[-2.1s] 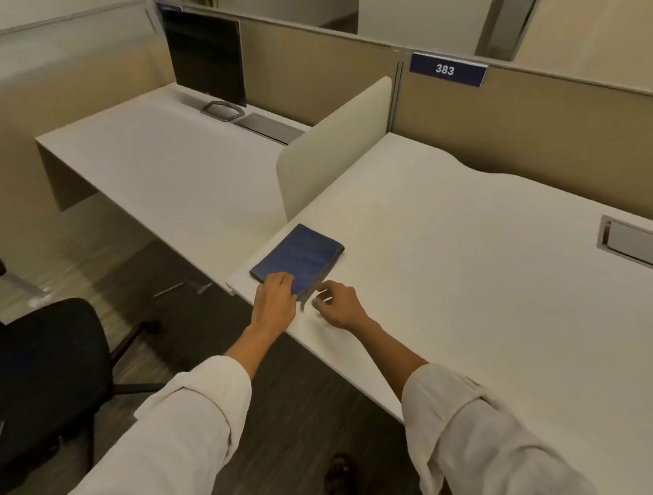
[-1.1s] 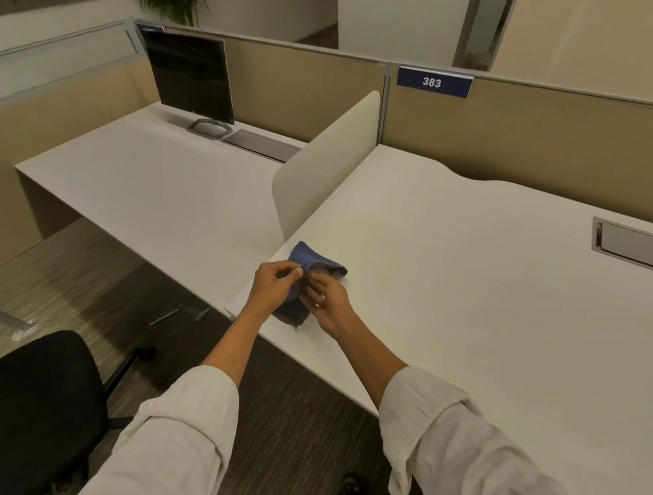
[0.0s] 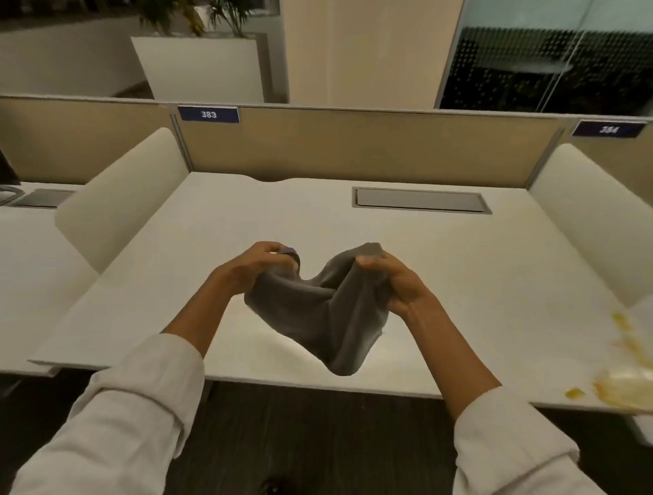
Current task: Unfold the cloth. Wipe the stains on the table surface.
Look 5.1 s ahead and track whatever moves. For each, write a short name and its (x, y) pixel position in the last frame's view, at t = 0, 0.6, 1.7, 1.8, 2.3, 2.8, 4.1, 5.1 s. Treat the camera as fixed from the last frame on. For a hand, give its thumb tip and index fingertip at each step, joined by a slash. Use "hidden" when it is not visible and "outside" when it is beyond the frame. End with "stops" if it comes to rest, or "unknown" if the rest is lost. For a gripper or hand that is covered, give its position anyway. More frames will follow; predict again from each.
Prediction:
grey and blue cleaning cloth: (321, 309) (507, 356) (530, 309) (531, 309) (521, 316) (550, 337) (537, 366) (627, 367)
left hand: (301, 270)/(297, 265) (446, 295)/(449, 298) (492, 269)/(459, 266) (488, 275)/(459, 273) (490, 310)/(466, 297) (516, 311)/(495, 297) (517, 315)/(495, 302) (565, 312)/(543, 297)
right hand: (358, 260)/(358, 260) (591, 341)/(569, 337) (575, 277)/(585, 272) (541, 291)/(550, 282) (512, 326)/(492, 313) (530, 332)/(544, 310) (524, 360)/(516, 337) (634, 357)/(627, 338)

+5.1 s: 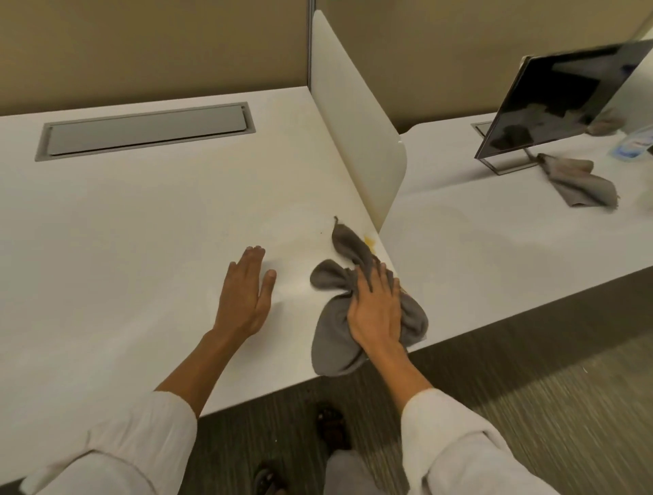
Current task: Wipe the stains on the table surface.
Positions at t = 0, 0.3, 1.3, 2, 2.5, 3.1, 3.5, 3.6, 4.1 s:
grey and blue cleaning cloth: (359, 304) (301, 311) (234, 269) (321, 219) (348, 253) (397, 329) (365, 299) (323, 324) (318, 272)
left hand: (269, 272)/(260, 251) (265, 241)/(256, 226) (218, 199)/(212, 191) (282, 218)/(275, 205) (316, 255)/(306, 240) (318, 321)/(310, 295) (300, 296)/(291, 272) (289, 292)/(278, 268) (283, 271)/(275, 256)
right hand: (363, 292)/(364, 268) (274, 315)/(286, 285) (218, 259)/(216, 228) (315, 207)/(317, 190) (343, 245)/(345, 227) (417, 339)/(417, 320) (362, 302)/(353, 274) (312, 314)/(302, 288) (288, 272)/(285, 253)

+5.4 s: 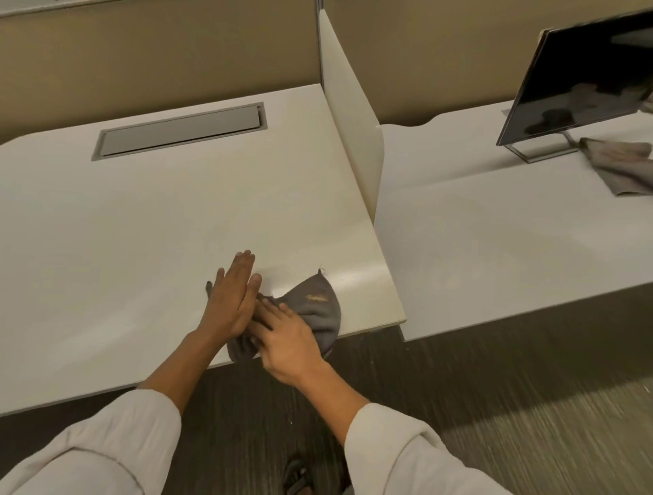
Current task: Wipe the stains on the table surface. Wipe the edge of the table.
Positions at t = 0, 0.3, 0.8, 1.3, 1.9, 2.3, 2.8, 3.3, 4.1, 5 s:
grey and blue cleaning cloth: (291, 316) (338, 299) (322, 238) (206, 300) (343, 258) (312, 192) (207, 283) (222, 401) (278, 414) (317, 341)
left hand: (256, 274)/(251, 255) (249, 269)/(244, 250) (187, 288)/(184, 267) (159, 299)/(160, 279) (212, 256)/(211, 239) (195, 238)/(193, 225) (170, 237)/(172, 224) (196, 292)/(209, 271) (269, 334)/(291, 316) (363, 304)/(386, 293)
right hand: (256, 339)/(248, 321) (315, 305)/(311, 284) (304, 228)/(306, 213) (174, 308)/(178, 288) (329, 244)/(335, 232) (285, 188)/(292, 177) (173, 289)/(169, 272) (227, 396)/(222, 382) (293, 422)/(288, 399) (315, 338)/(337, 350)

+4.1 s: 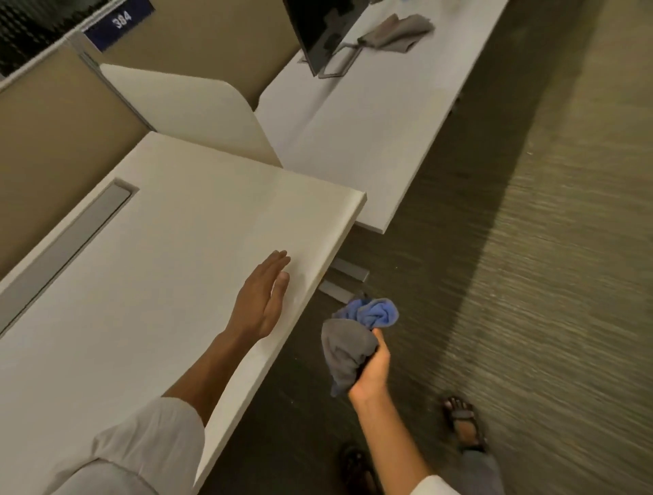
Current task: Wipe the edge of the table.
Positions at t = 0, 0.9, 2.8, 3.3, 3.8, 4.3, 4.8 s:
grey and blue cleaning cloth: (353, 339) (328, 262) (393, 186) (370, 174) (360, 176) (300, 179) (312, 185)
left hand: (288, 273)/(293, 259) (329, 196)/(337, 184) (319, 154)/(303, 156) (290, 158)/(273, 166) (297, 162)/(279, 172) (277, 162)/(266, 168) (268, 160)/(258, 167)
right hand: (368, 331)/(350, 323) (323, 258)/(346, 257) (401, 160)/(390, 170) (372, 157)/(366, 169) (359, 170)/(348, 176) (294, 172)/(293, 180) (311, 179)/(314, 193)

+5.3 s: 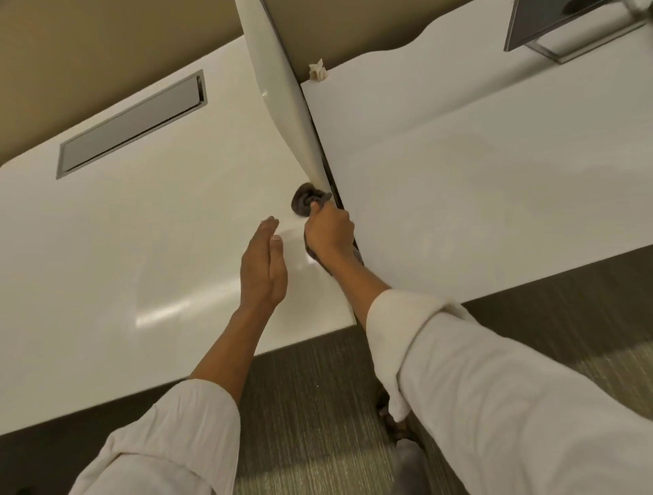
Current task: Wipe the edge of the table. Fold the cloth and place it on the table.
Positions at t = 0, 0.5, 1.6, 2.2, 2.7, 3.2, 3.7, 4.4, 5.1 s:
grey and blue cleaning cloth: (314, 212) (340, 295) outside (187, 493) (143, 450) outside outside outside outside
left hand: (273, 237)/(273, 220) (283, 269)/(274, 243) (257, 478)/(294, 462) (122, 494)/(156, 454) (71, 443)/(103, 438) (84, 459)/(117, 458) outside/(110, 489) outside outside
right hand: (317, 201)/(321, 213) (344, 289)/(343, 298) (341, 481)/(309, 484) (211, 448)/(215, 454) (188, 427)/(196, 432) outside/(88, 467) outside/(95, 472) outside/(153, 477) outside/(16, 456)

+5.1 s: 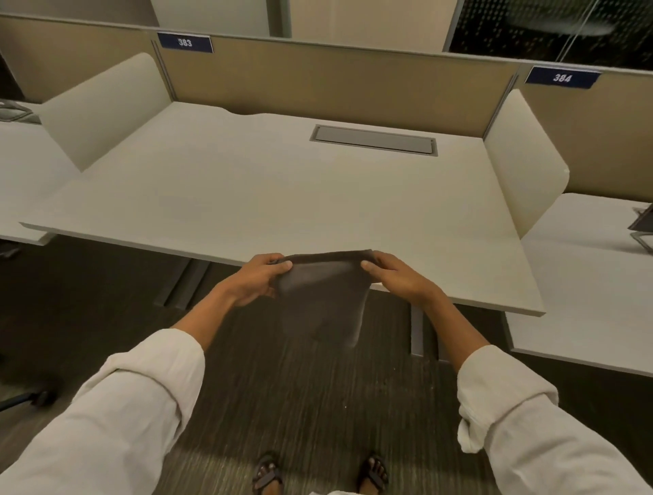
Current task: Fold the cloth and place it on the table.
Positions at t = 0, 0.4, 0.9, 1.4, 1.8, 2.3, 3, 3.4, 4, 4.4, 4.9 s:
grey and blue cleaning cloth: (322, 296) (295, 288) (289, 283) (281, 314) (290, 313) (290, 290) (275, 261) (240, 227) (167, 181) (135, 185) (100, 196)
left hand: (292, 263)/(296, 270) (264, 256)/(275, 264) (259, 279)/(267, 268) (256, 287)/(253, 273) (259, 302)/(260, 288) (246, 280)/(255, 276) (226, 245)/(232, 234) (187, 217)/(191, 211) (121, 180)/(125, 182) (79, 176)/(98, 186) (73, 201)/(65, 205)
right hand: (360, 261)/(356, 261) (327, 247)/(329, 246) (326, 246)/(327, 256) (311, 306)/(326, 285) (316, 278)/(321, 269) (317, 276)/(318, 264) (308, 236)/(304, 228) (269, 199)/(265, 192) (184, 150)/(190, 154) (136, 144)/(146, 152) (110, 169)/(96, 164)

